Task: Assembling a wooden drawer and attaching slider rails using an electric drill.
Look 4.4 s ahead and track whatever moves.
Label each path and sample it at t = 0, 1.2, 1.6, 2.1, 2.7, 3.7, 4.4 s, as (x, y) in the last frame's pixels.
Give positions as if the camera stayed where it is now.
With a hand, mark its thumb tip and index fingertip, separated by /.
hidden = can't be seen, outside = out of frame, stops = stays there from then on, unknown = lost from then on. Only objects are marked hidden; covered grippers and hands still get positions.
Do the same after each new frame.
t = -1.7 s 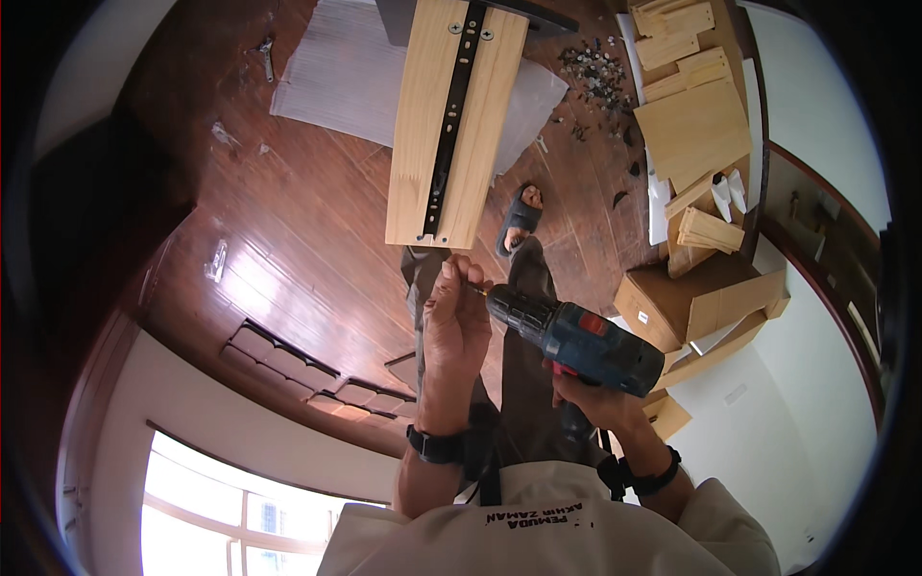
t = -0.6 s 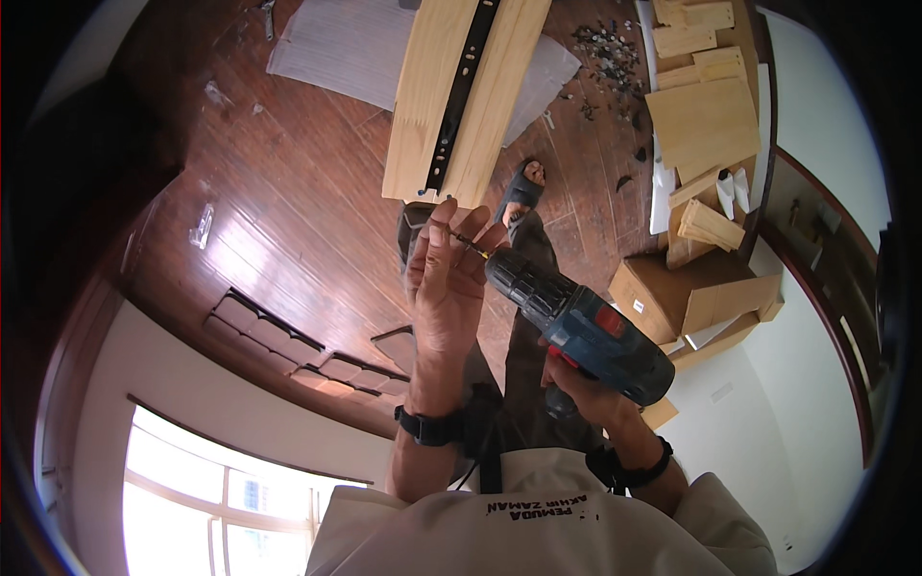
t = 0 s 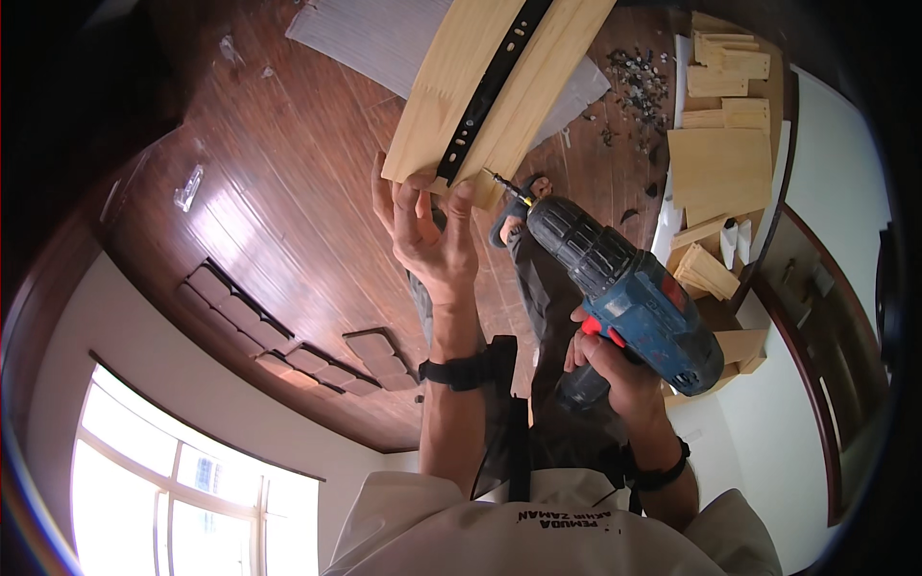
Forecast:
blue cordless drill: (634, 300) (619, 304) (616, 292) (616, 288) (563, 298) (586, 291) (595, 270)
wooden drawer with dark front and slide rails: (487, 84) (507, 77) (510, 74) (515, 80) (526, 73) (533, 77) (539, 77)
small screw: (493, 174) (488, 158) (490, 149) (490, 150) (474, 141) (485, 147) (476, 143)
left hand: (469, 190)/(428, 168) (484, 199)/(447, 176) (479, 193)/(452, 179) (479, 195)/(451, 178) (484, 194)/(457, 184) (492, 201)/(467, 190) (493, 201)/(469, 189)
right hand: (581, 338)/(579, 309) (578, 357)/(572, 332) (565, 345)/(591, 317) (562, 339)/(586, 309) (564, 335)/(595, 281) (586, 341)/(597, 272) (576, 310)/(613, 284)

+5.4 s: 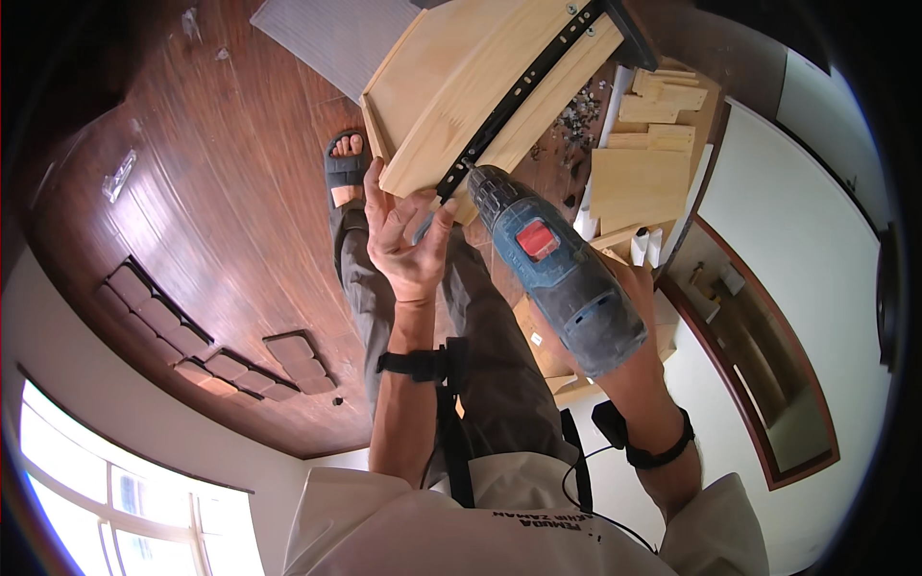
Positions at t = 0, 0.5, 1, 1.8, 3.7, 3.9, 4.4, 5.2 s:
blue cordless drill: (559, 271) (434, 250) (514, 268) (465, 212) hidden hidden (530, 195) (530, 195)
wooden drawer with dark front and slide rails: (497, 94) (490, 80) (443, 74) (330, 60) (630, 258) (659, 267) (552, 298) (506, 297)
left hand: (457, 209)/(436, 196) (428, 213)/(404, 190) (385, 196)/(364, 179) outside (219, 173)/(239, 154) (265, 81)/(275, 75) (298, 155)/(304, 172) (226, 319)/(231, 316)
right hand: (542, 316)/(556, 269) (507, 293)/(539, 260) (555, 301)/(578, 269) (479, 220)/(489, 206) (637, 419)/(627, 354) (645, 434)/(647, 381) (627, 415)/(627, 379) (606, 349)/(595, 352)

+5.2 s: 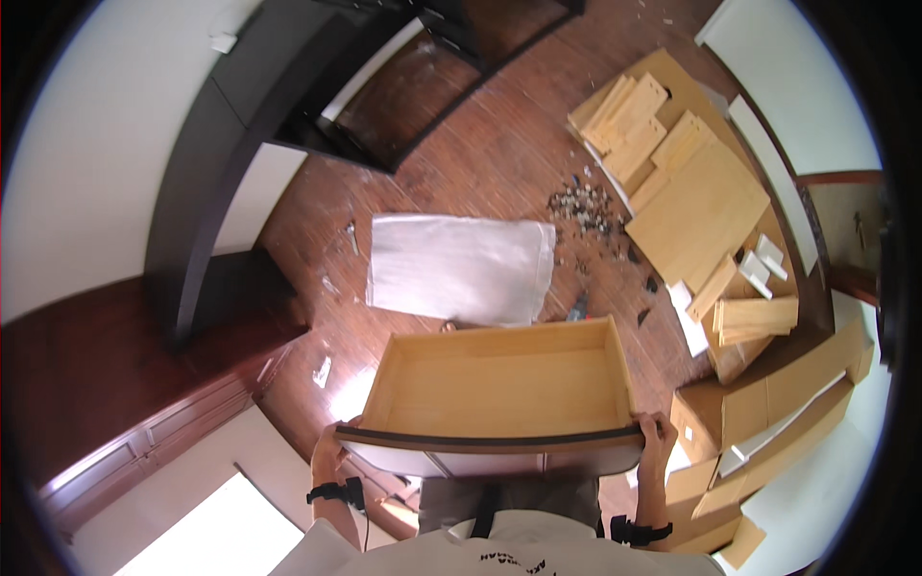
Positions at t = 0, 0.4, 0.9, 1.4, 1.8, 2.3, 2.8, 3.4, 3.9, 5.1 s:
wooden drawer with dark front and slide rails: (497, 396) (509, 392) (506, 308) (470, 150) (456, 127) (435, 121) (429, 129) (438, 123) stops
left hand: (348, 420)/(354, 421) (375, 420)/(383, 417) (367, 397)/(379, 378) (387, 299)/(387, 283) (366, 289)/(361, 279) (342, 282)/(343, 275) (337, 293)/(337, 285) (343, 279)/(340, 273) (345, 283)/(342, 276) (381, 198)/(371, 203)
right hand: (642, 417)/(635, 425) (666, 408)/(656, 401) (697, 304)/(689, 324) (640, 106)/(637, 114) (591, 70)/(592, 76) (547, 54)/(553, 57) (544, 54)/(551, 55) (551, 56)/(559, 61) (552, 53)/(560, 57) outside/(609, 5)

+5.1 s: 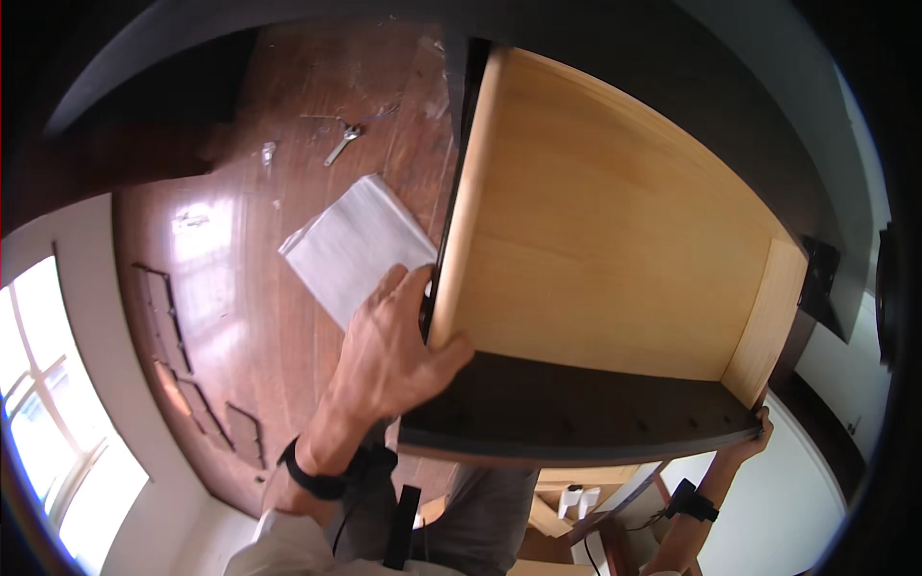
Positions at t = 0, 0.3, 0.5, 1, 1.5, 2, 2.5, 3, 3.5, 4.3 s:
wooden drawer with dark front and slide rails: (598, 266) (620, 269) (622, 274) (598, 269) (598, 280) (591, 305) (597, 295) (602, 287) (603, 274) (617, 306)
left hand: (455, 331)/(427, 283) (474, 347)/(438, 297) (472, 351)/(429, 292) (449, 297)/(421, 248) (452, 295)/(428, 238) (447, 229)/(411, 222) (473, 299)/(437, 305) (450, 293)/(429, 289) (426, 360)/(420, 202) (471, 296)/(419, 183)
right hand: (766, 417)/(756, 420) (768, 413)/(757, 418) (772, 417)/(759, 423) (763, 415)/(752, 421) (775, 392)/(764, 395) (777, 380)/(768, 374) (770, 402)/(762, 409) (768, 408)/(759, 414) (783, 379)/(774, 375) (783, 372)/(786, 344)

